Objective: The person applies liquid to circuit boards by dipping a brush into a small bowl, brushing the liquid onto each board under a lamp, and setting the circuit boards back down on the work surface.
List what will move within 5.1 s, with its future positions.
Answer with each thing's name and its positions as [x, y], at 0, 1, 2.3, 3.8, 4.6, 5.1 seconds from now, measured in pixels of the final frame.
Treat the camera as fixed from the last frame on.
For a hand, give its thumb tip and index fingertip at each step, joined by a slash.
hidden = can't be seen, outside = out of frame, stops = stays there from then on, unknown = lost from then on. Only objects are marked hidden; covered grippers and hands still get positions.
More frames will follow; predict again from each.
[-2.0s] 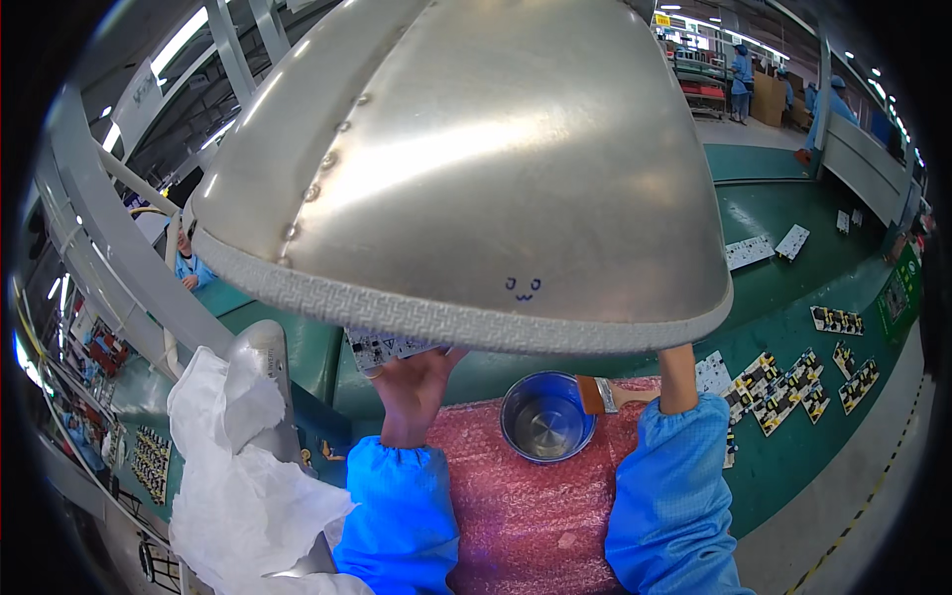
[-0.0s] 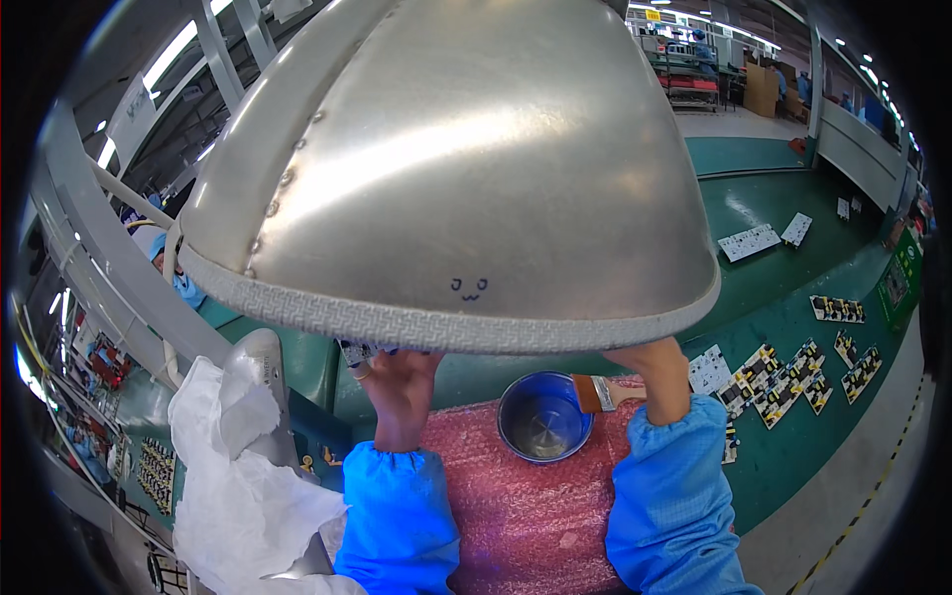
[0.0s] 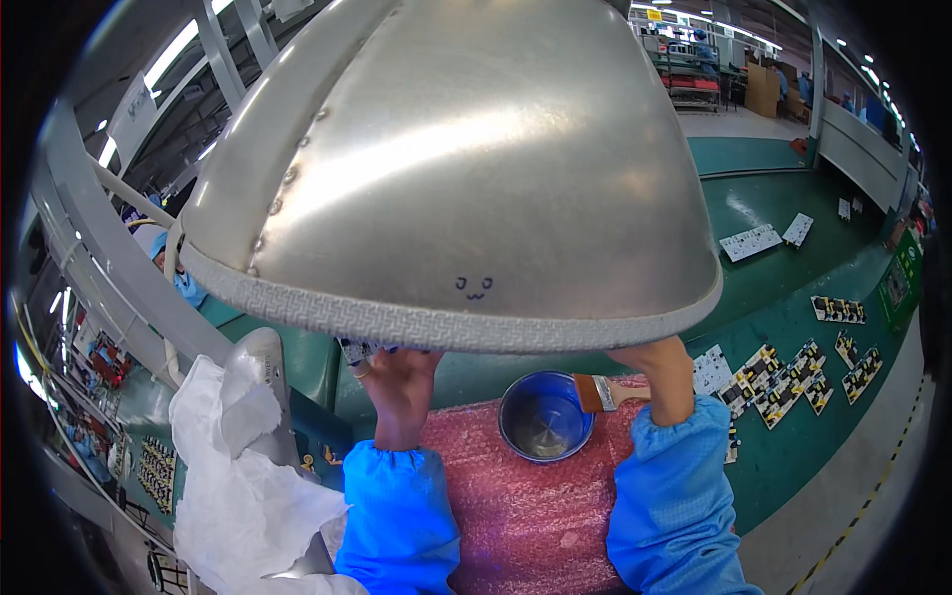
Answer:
yellow-handled brush: hidden hidden [442, 343] [597, 277] [856, 373] [898, 396]
long white circuit board: [372, 351] [414, 342] [433, 336] [565, 275] stops
left hand: [348, 349]/[390, 306] [386, 350]/[415, 307] [406, 348]/[435, 311] [423, 342]/[428, 326] [673, 537]/[697, 507] [648, 533]/[670, 505]
right hand: [579, 306]/[579, 277] [520, 335]/[517, 304] [550, 310]/[550, 290] [598, 280]/[594, 269] [822, 332]/[823, 323] [867, 372]/[874, 365]

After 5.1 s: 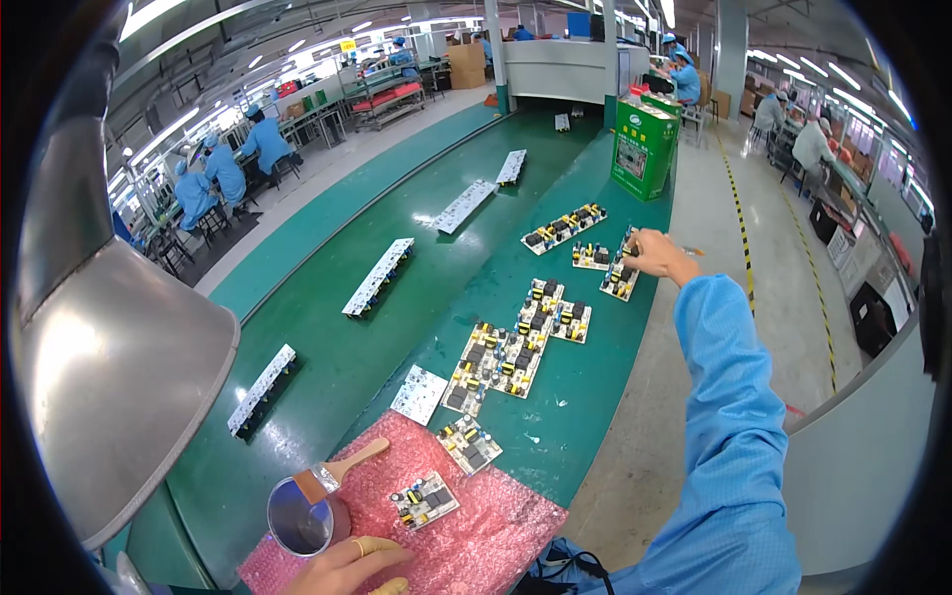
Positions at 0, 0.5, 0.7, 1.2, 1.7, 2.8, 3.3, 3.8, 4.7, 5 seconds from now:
yellow-handled brush: [687, 250] [687, 251] [689, 247] [618, 278] [377, 370] [243, 500] [228, 518] [277, 491] [261, 480] [253, 477]
long white circuit board: [625, 265] [624, 264] [628, 262] [639, 242] [344, 447] outside outside [229, 579] [215, 546] [221, 545]
left hand: [402, 585]/[404, 556] [381, 576]/[350, 554] [347, 563]/[323, 562] [320, 562]/[304, 546] outside outside outside outside/[216, 572] [181, 585]/[200, 554] [187, 584]/[207, 558]
right hand: [628, 259]/[635, 246] [620, 284]/[631, 251] [623, 286]/[633, 253] [638, 263]/[635, 231] [434, 498]/[344, 426] [274, 554]/[226, 547] [237, 518]/[220, 520] [265, 474]/[264, 469] [251, 462]/[249, 450] [245, 458]/[249, 445]

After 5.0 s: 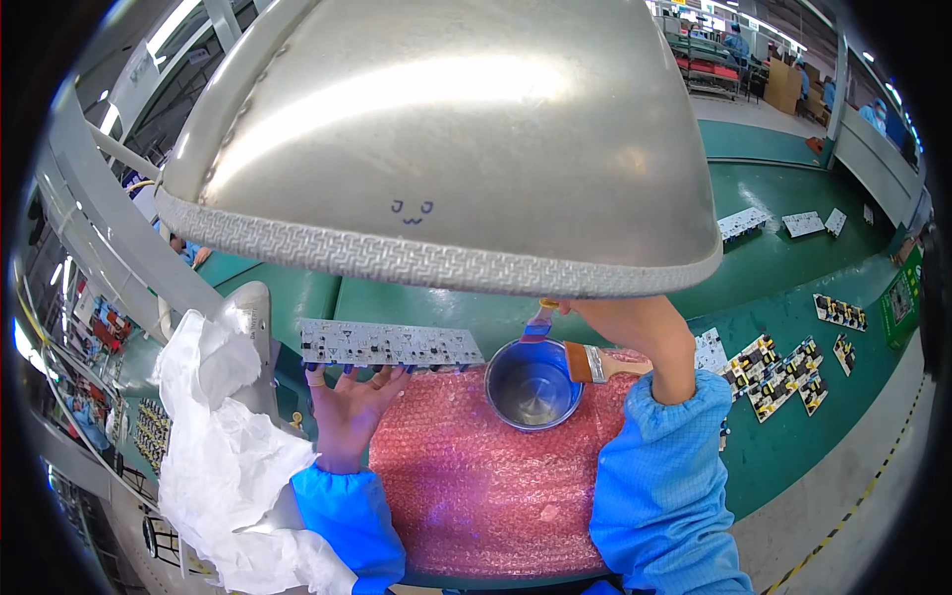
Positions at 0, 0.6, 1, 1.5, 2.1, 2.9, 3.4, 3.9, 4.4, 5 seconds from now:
yellow-handled brush: [541, 317] [548, 335] hidden hidden hidden hidden hidden hidden hidden hidden
left hand: [312, 356]/[360, 345] [310, 346]/[356, 335] [328, 301]/[377, 267] [388, 308]/[422, 282] [376, 311]/[416, 283] [361, 318]/[395, 288] [414, 305]/[450, 281] [369, 306]/[415, 278] [345, 304]/[384, 268] unknown
right hand: [557, 295]/[562, 285] [571, 288]/[571, 264] [618, 245]/[623, 209] [544, 283]/[553, 254] [564, 238]/[571, 211] [576, 261]/[582, 232] [553, 288]/[560, 259] [584, 267]/[587, 239] [594, 275]/[595, 249] [595, 286]/[595, 263]

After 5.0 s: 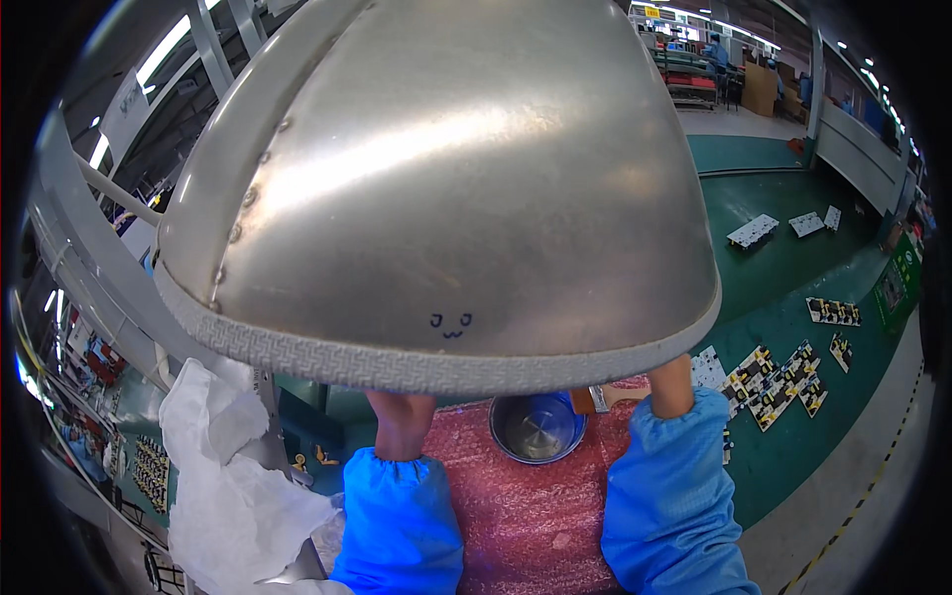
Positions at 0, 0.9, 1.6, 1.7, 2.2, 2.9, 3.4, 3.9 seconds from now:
long white circuit board: hidden hidden hidden hidden hidden hidden [408, 323] [496, 296]
right hand: [594, 322]/[593, 299] [564, 347]/[556, 329] [529, 336]/[522, 320] [529, 343]/[522, 327] [528, 356]/[526, 331] [559, 302]/[561, 284] [628, 247]/[631, 235] [629, 249]/[631, 244]

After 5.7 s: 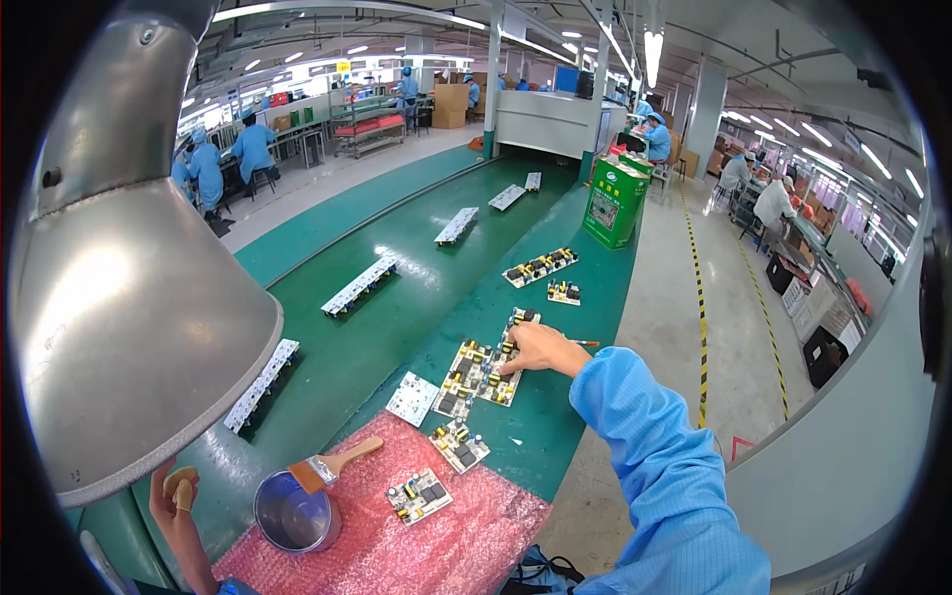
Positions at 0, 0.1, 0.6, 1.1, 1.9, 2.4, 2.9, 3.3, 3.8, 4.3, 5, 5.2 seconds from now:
yellow-handled brush: [583, 344] [581, 339] [564, 327] [587, 330] [639, 374] [667, 389] [646, 374] [506, 417] [270, 488] [281, 481] [248, 460] [247, 457]
long white circuit board: [509, 360] [509, 359] [506, 362] [532, 381] [547, 436] [545, 438] [520, 422] [224, 469] [152, 476] [155, 466] [148, 468] [146, 469]
left hand: [183, 481]/[172, 458] [185, 480]/[174, 457] [187, 480]/[175, 457] [198, 493]/[188, 467] [557, 506]/[565, 445] [535, 491]/[572, 432] [518, 486]/[556, 421] [224, 492]/[194, 439] [128, 520]/[148, 494] [128, 511]/[146, 487] [126, 523]/[142, 493] [124, 524]/[139, 492]
right hand: [504, 367]/[520, 345] [506, 365]/[522, 347] [511, 344]/[512, 334] [532, 369]/[534, 361] [581, 401]/[574, 392] [619, 402]/[611, 390] [642, 382]/[626, 354] [507, 418]/[468, 388] [258, 464]/[259, 456] [273, 471]/[278, 464] [248, 444]/[244, 438] [251, 439]/[248, 434]

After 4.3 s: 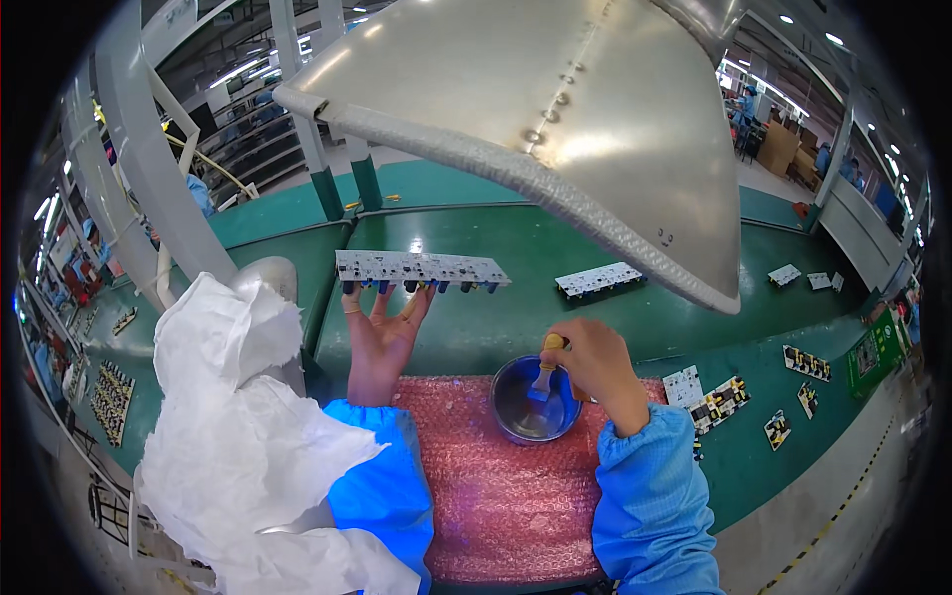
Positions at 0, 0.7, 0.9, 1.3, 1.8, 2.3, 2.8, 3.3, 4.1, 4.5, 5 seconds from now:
yellow-handled brush: [546, 369] [555, 336] [557, 333] [564, 340] [576, 292] [470, 301] [467, 305] hidden hidden [448, 290] hidden
long white circuit board: [421, 269] [415, 265] [414, 265] [428, 267] [445, 275] [460, 286] [462, 288] [432, 293] [416, 296] [476, 314] [447, 308]
left hand: [350, 281]/[389, 277] [338, 288]/[382, 278] [335, 287]/[382, 276] [346, 287]/[394, 282] [367, 291]/[416, 268] [414, 301]/[459, 276] [420, 311]/[465, 278] [385, 307]/[433, 271] [366, 305]/[423, 266] [420, 300]/[465, 275] [400, 297]/[445, 271]
right hand: [549, 357]/[555, 355] [570, 324]/[566, 317] [577, 323]/[575, 317] [567, 325]/[570, 305] [638, 289]/[643, 273] [556, 286]/[558, 270] [548, 290]/[548, 276] [597, 300]/[604, 283] [640, 275]/[661, 251] [596, 286]/[602, 265] [629, 285]/[641, 262]

